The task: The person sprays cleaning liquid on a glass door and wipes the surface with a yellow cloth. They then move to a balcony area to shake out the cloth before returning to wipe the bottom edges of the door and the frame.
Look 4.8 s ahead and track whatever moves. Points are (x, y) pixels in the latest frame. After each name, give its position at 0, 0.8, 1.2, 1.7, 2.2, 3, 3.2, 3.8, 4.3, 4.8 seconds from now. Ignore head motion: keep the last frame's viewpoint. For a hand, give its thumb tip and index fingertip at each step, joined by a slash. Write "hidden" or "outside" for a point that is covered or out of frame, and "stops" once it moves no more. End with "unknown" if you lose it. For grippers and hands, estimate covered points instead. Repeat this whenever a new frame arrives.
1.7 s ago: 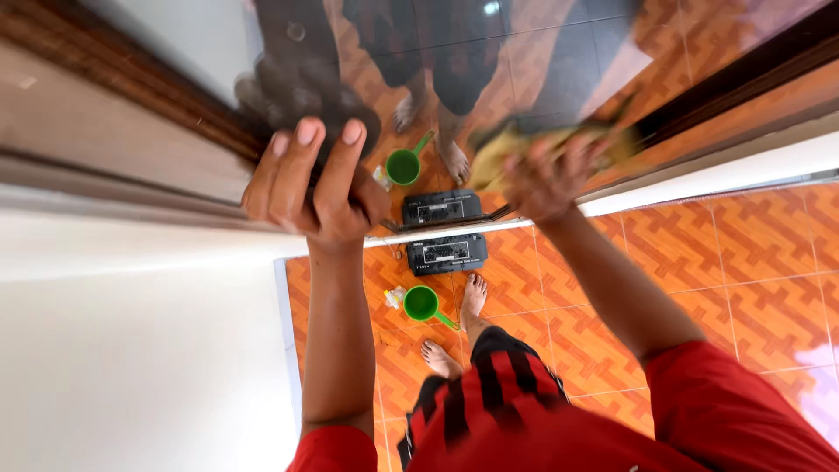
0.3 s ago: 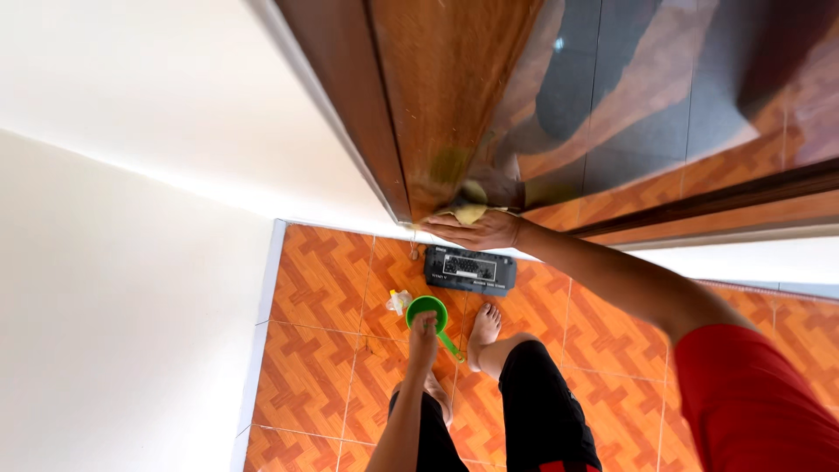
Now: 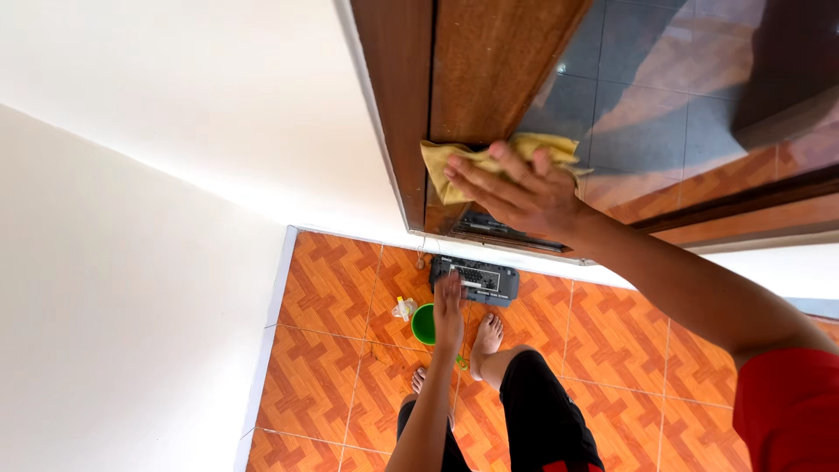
yellow cloth: (498, 163) (442, 224) (476, 223) (446, 244) (445, 255) (446, 265) (451, 249) (437, 234) (424, 260) (489, 269)
wood-framed glass window panel: (655, 118) (655, 118) (655, 118) (593, 155) (600, 165) (601, 131) (599, 129) (597, 146) (587, 155) (576, 148)
left hand: (452, 281)/(456, 271) (447, 224)/(459, 211) (456, 223)/(455, 224) (424, 245)/(435, 234) (423, 257)/(428, 245) (419, 257)/(425, 247) (430, 257)/(430, 243) (451, 247)/(457, 222) (450, 262)/(420, 254) (479, 265)/(481, 262)
right hand: (467, 182)/(454, 170) (470, 247)/(451, 233) (532, 268)/(537, 250) (498, 241)/(490, 235) (515, 260)/(499, 251) (530, 263)/(503, 253) (534, 262)/(500, 254) (527, 270)/(497, 259) (534, 267)/(508, 263) (530, 266)/(490, 257)

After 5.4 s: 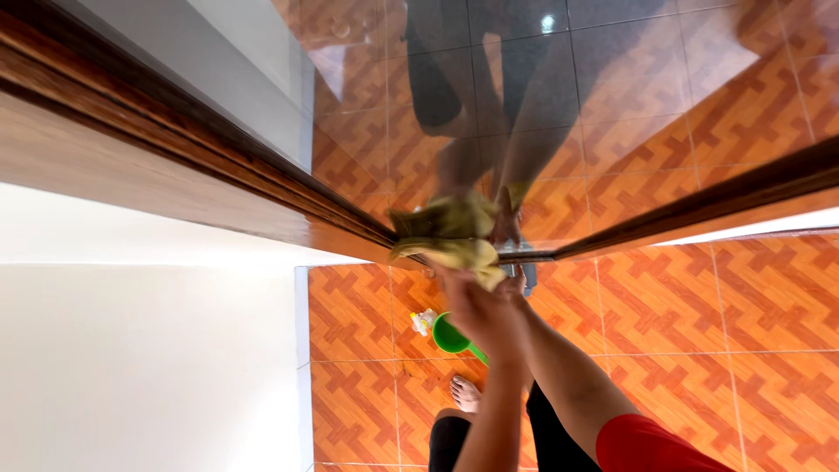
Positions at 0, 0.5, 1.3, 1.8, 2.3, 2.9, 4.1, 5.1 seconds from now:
yellow cloth: (455, 256) (465, 268) (504, 278) (519, 285) (529, 267) (605, 265) (520, 265) (512, 265)
wood-framed glass window panel: (505, 131) (489, 130) (484, 126) (490, 119) (486, 114) (491, 105) (486, 117) (482, 117)
left hand: (474, 274)/(472, 261) (493, 269)/(485, 249) (490, 277)/(477, 261) (476, 251)/(479, 251) (494, 250)/(487, 242) (503, 239)/(496, 232) (500, 235)/(498, 230) (492, 241)/(491, 238)
right hand: (520, 249)/(480, 247) (526, 252)/(487, 244) (512, 245)/(480, 243) (526, 252)/(492, 250) (549, 253)/(525, 249) (618, 270)/(606, 252) (535, 256)/(528, 250) (535, 264)/(527, 256)

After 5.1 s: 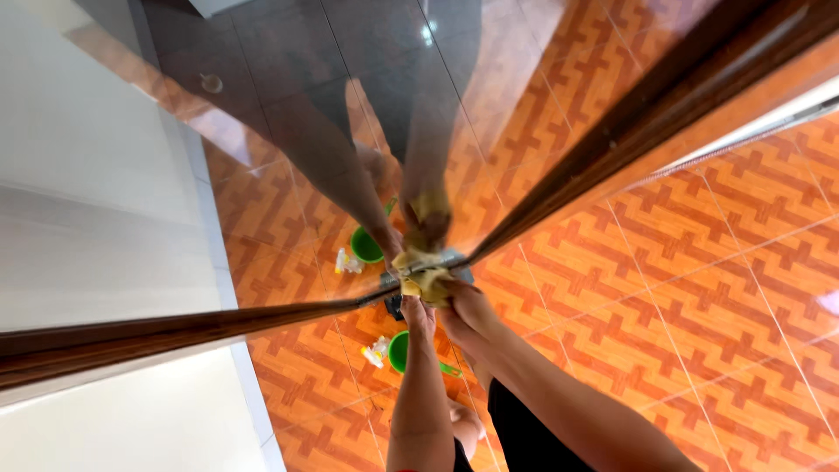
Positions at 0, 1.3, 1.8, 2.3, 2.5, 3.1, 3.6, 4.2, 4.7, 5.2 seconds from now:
yellow cloth: (427, 283) (501, 266) (678, 221) (533, 259) (518, 259) (477, 275) (458, 278) (450, 278) (450, 265) (495, 221)
wood-framed glass window panel: (361, 151) (364, 142) (354, 126) (367, 127) (366, 122) (378, 137) (370, 130) (342, 116) (307, 41) outside
left hand: (406, 264)/(406, 260) (412, 264)/(408, 257) (415, 268)/(410, 261) (414, 264)/(408, 259) (414, 262)/(409, 259) (413, 259)/(408, 253) (408, 252)/(406, 249) (407, 257)/(407, 248) (400, 258)/(404, 247) (432, 281)/(439, 264)
right hand: (448, 276)/(439, 270) (516, 254)/(505, 253) (667, 237)/(654, 219) (518, 258)/(526, 252) (511, 264)/(514, 251) (476, 261)/(472, 250) (461, 247)/(440, 263) (455, 275)/(445, 263) (462, 255)/(450, 253) (504, 206)/(499, 211)

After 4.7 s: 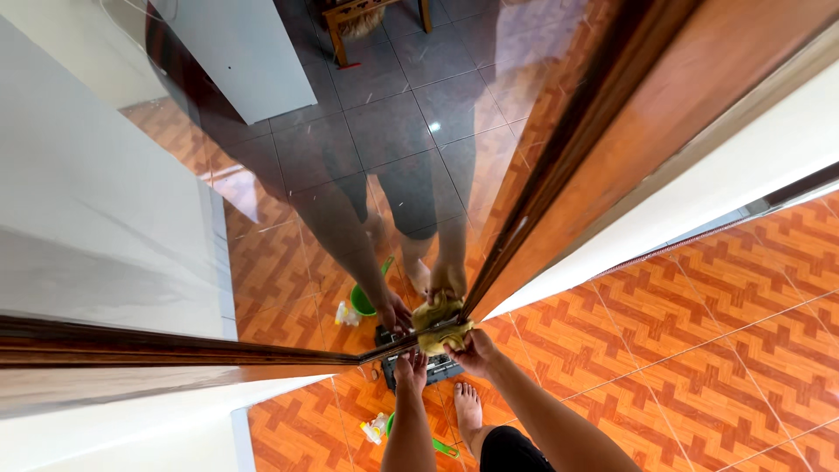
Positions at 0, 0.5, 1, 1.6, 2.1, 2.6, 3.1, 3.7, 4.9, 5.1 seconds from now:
yellow cloth: (444, 340) (477, 302) (432, 108) outside (431, 72) (439, 289) (476, 442) outside outside outside
wood-framed glass window panel: (354, 190) (297, 131) stops
left hand: (402, 331)/(406, 322) (428, 350)/(434, 337) (355, 283)/(307, 261) (329, 259)/(282, 243) (326, 257)/(278, 242) (349, 375)/(338, 349) outside/(434, 438) outside/(641, 445) outside outside
right hand: (455, 331)/(445, 329) (484, 290)/(480, 294) (401, 183)/(446, 165) (423, 101)/(401, 105) (411, 140)/(417, 155) (429, 303)/(427, 306) (509, 433)/(480, 419) outside outside outside

